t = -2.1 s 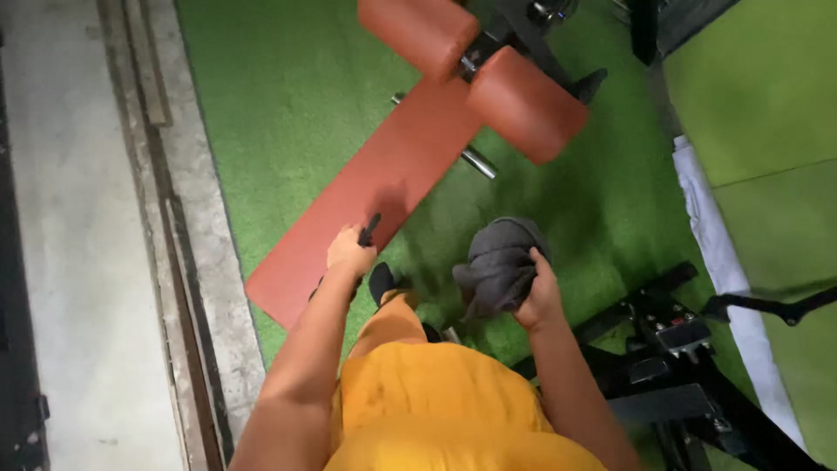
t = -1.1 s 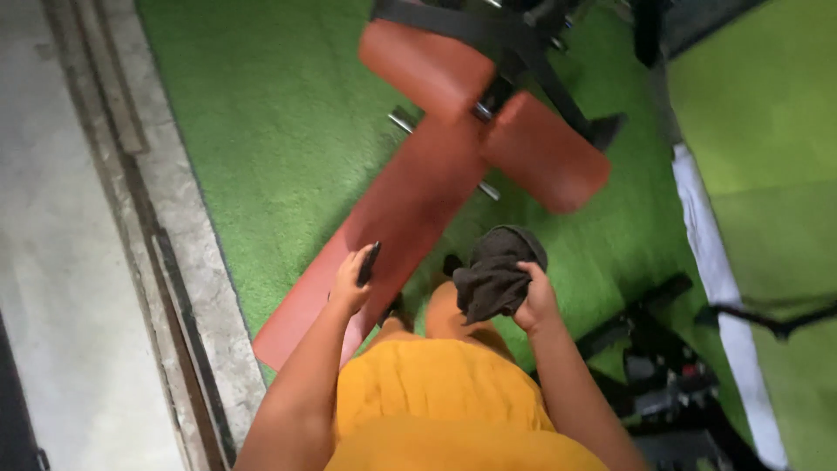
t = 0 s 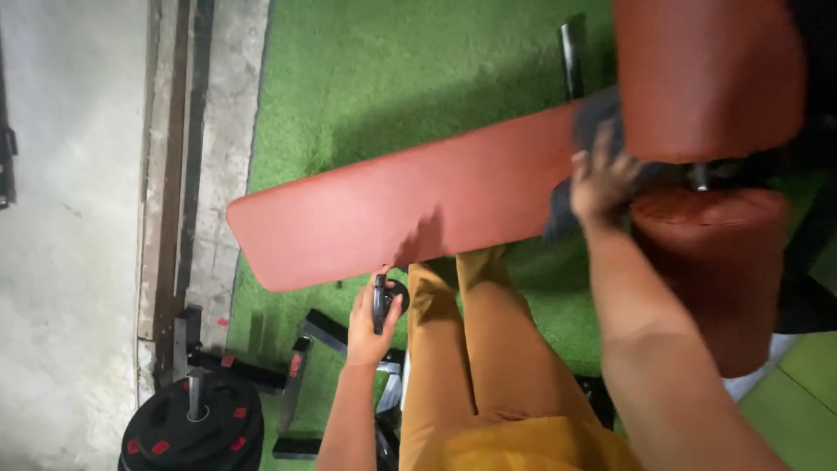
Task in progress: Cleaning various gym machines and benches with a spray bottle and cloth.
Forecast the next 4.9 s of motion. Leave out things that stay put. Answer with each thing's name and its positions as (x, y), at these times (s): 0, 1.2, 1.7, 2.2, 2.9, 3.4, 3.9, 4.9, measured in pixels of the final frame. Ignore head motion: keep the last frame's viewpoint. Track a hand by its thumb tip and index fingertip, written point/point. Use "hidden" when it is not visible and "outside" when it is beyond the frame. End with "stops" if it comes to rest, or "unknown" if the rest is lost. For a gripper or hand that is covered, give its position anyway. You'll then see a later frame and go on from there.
dark gray cloth: (591, 150) (663, 184) (349, 211) (371, 213) (544, 235) (342, 310) (236, 328) (334, 273)
black spray bottle: (383, 301) (353, 325) (331, 360) (319, 365) (336, 358) (299, 445) outside (254, 465)
left hand: (398, 299)/(383, 267) (364, 310)/(349, 287) (342, 345)/(319, 326) (328, 355)/(309, 330) (349, 347)/(333, 320) (306, 430)/(278, 415) outside (265, 456)/(237, 438)
right hand: (580, 152)/(607, 124) (638, 190)/(653, 166) (325, 232)/(318, 208) (379, 239)/(362, 220) (543, 218)/(566, 196) (352, 342)/(326, 335) (256, 356)/(217, 362) (352, 307)/(327, 288)

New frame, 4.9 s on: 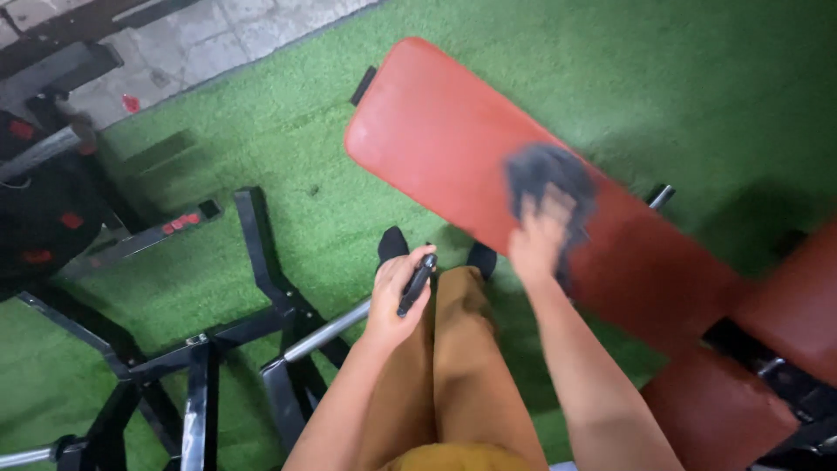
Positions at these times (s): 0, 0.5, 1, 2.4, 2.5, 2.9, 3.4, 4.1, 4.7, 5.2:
dark gray cloth: (549, 194) (445, 133) (643, 244) (599, 373) (614, 391) outside (757, 422) (691, 427) (717, 420) (786, 388)
black spray bottle: (415, 285) (426, 290) (446, 303) (542, 370) (563, 384) (647, 430) (685, 466) outside outside outside
left hand: (426, 286)/(429, 250) (436, 291)/(445, 254) (454, 304)/(471, 273) (536, 390)/(573, 364) (553, 401)/(592, 386) (637, 439)/(690, 433) outside/(720, 459) outside/(740, 468) outside/(714, 468) outside
right hand: (521, 229)/(528, 196) (445, 174)/(425, 147) (608, 269)/(632, 233) (597, 404)/(612, 368) (615, 417)/(627, 391) outside (711, 440)/(727, 417) (665, 462)/(660, 439) (680, 446)/(679, 422) (773, 416)/(786, 391)

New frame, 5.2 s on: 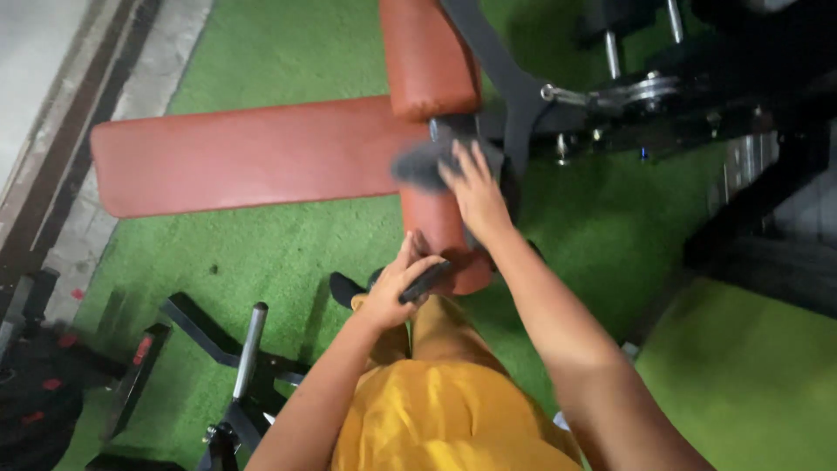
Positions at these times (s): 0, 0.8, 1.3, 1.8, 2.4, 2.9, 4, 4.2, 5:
dark gray cloth: (442, 164) (452, 177) (466, 245) (478, 180) (474, 257) (463, 164) (482, 270) (461, 244) (464, 235)
black spray bottle: (420, 283) (408, 270) (412, 281) (404, 272) (415, 295) (411, 289) (407, 302) (398, 296) (410, 289)
left hand: (422, 295)/(439, 259) (412, 286)/(425, 257) (412, 293)/(424, 250) (402, 285)/(414, 234) (414, 303)/(428, 249) (420, 299)/(426, 249) (406, 309)/(427, 261) (394, 305)/(415, 258) (417, 300)/(425, 253)
right hand: (461, 187)/(443, 165) (466, 199)/(451, 177) (472, 289)/(463, 268) (465, 195)/(477, 164) (473, 302)/(466, 275) (456, 200)/(455, 170) (477, 300)/(476, 286) (461, 267)/(458, 255) (461, 259)/(460, 249)

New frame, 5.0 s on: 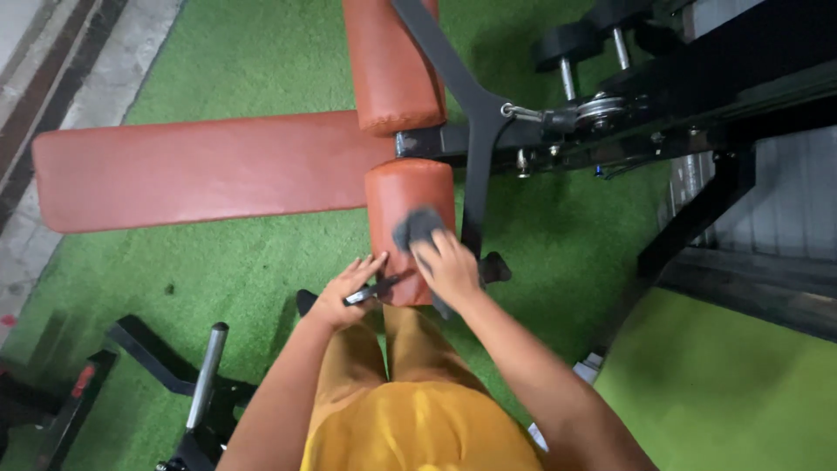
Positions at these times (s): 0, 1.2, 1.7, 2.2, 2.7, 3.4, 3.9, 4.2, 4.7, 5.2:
dark gray cloth: (421, 235) (442, 319) (505, 211) (460, 192) (472, 221) (486, 189) (481, 249) (522, 243) (519, 281) (541, 184)
black spray bottle: (368, 292) (414, 322) (447, 328) (475, 299) (469, 294) (465, 289) (465, 294) (482, 293) (499, 313) (516, 285)
left hand: (376, 303)/(382, 254) (413, 339)/(411, 323) (459, 333)/(451, 287) (479, 313)/(454, 259) (480, 302)/(452, 252) (472, 293)/(451, 249) (477, 294)/(449, 255) (497, 300)/(461, 256) (518, 315)/(499, 294) (530, 278)/(508, 247)
right hand: (419, 259)/(417, 250) (455, 303)/(446, 284) (507, 218)/(509, 182) (471, 200)/(453, 198) (503, 222)/(477, 230) (497, 170)/(476, 170) (518, 262)/(484, 248) (533, 214)/(506, 215) (539, 274)/(505, 257) (546, 161)/(524, 135)

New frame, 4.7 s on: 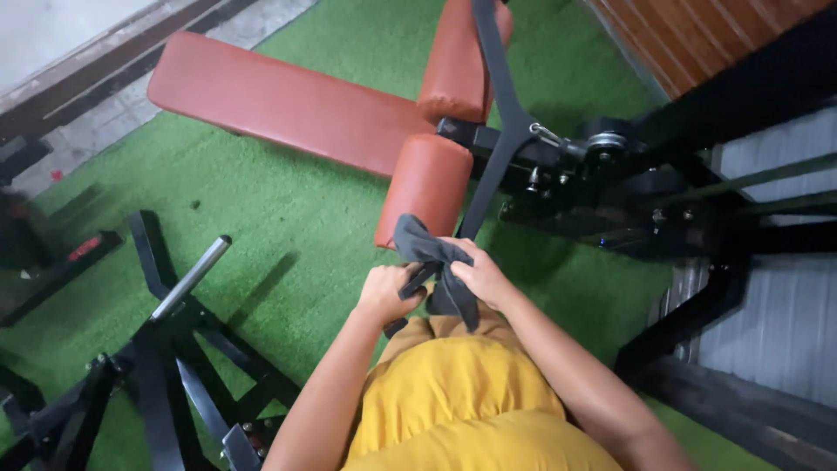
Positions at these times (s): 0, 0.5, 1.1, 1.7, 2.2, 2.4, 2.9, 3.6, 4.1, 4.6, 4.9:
dark gray cloth: (438, 266) (498, 217) (527, 156) (509, 125) (487, 173) (489, 150) (452, 235) (472, 240) (537, 138) (516, 117) (500, 38)
black spray bottle: (412, 285) (430, 253) (456, 209) (463, 241) (453, 246) (442, 259) (416, 298) (436, 275) (451, 217) (475, 175) (473, 175)
left hand: (424, 294)/(420, 272) (442, 254)/(439, 224) (462, 195)/(453, 174) (467, 232)/(454, 213) (456, 235)/(449, 215) (445, 248)/(438, 228) (426, 297)/(417, 270) (451, 285)/(455, 246) (460, 211)/(461, 181) (481, 171)/(480, 139) (479, 172)/(481, 141)
right hand: (455, 268)/(438, 242) (508, 199)/(505, 176) (511, 195)/(507, 161) (510, 127)/(522, 94) (497, 172)/(495, 148) (500, 152)/(504, 127) (462, 247)/(458, 228) (486, 246)/(473, 222) (525, 152)/(547, 118) (518, 146)/(510, 106) (496, 51)/(490, 14)

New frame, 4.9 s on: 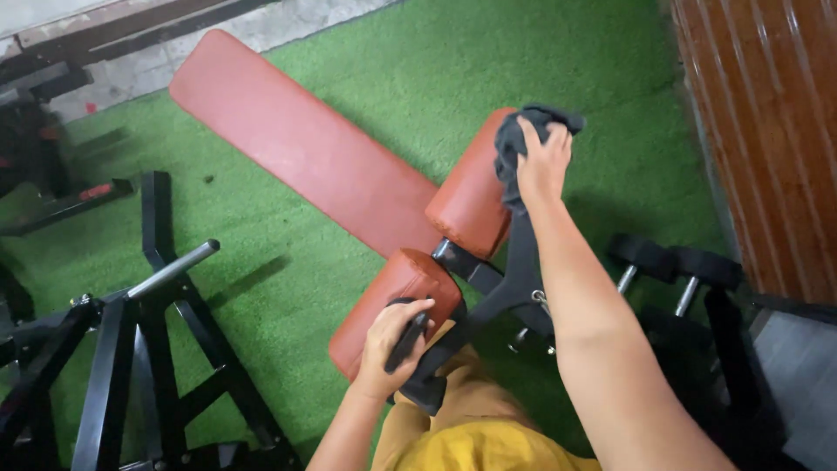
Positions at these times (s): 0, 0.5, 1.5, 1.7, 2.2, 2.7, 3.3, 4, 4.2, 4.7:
dark gray cloth: (526, 147) (506, 232) (469, 158) (470, 137) (470, 149) (424, 209) (474, 188) (460, 335) (453, 374) hidden
black spray bottle: (407, 340) (406, 320) (389, 333) (395, 321) (401, 302) (398, 298) (394, 329) (405, 350) (414, 367) (459, 390)
left hand: (419, 333)/(429, 304) (418, 314)/(423, 284) (404, 324)/(406, 298) (407, 314)/(408, 285) (412, 299)/(413, 270) (410, 295)/(408, 267) (409, 319)/(409, 292) (404, 366)/(426, 333) (408, 388)/(435, 357) (469, 406)/(501, 383)
right hand: (519, 156)/(520, 120) (503, 256)/(517, 226) (467, 173)/(459, 152) (466, 143)/(473, 130) (477, 119)/(481, 113) (435, 236)/(426, 218) (473, 225)/(484, 201) (461, 355)/(452, 337) (461, 393)/(473, 361) unknown

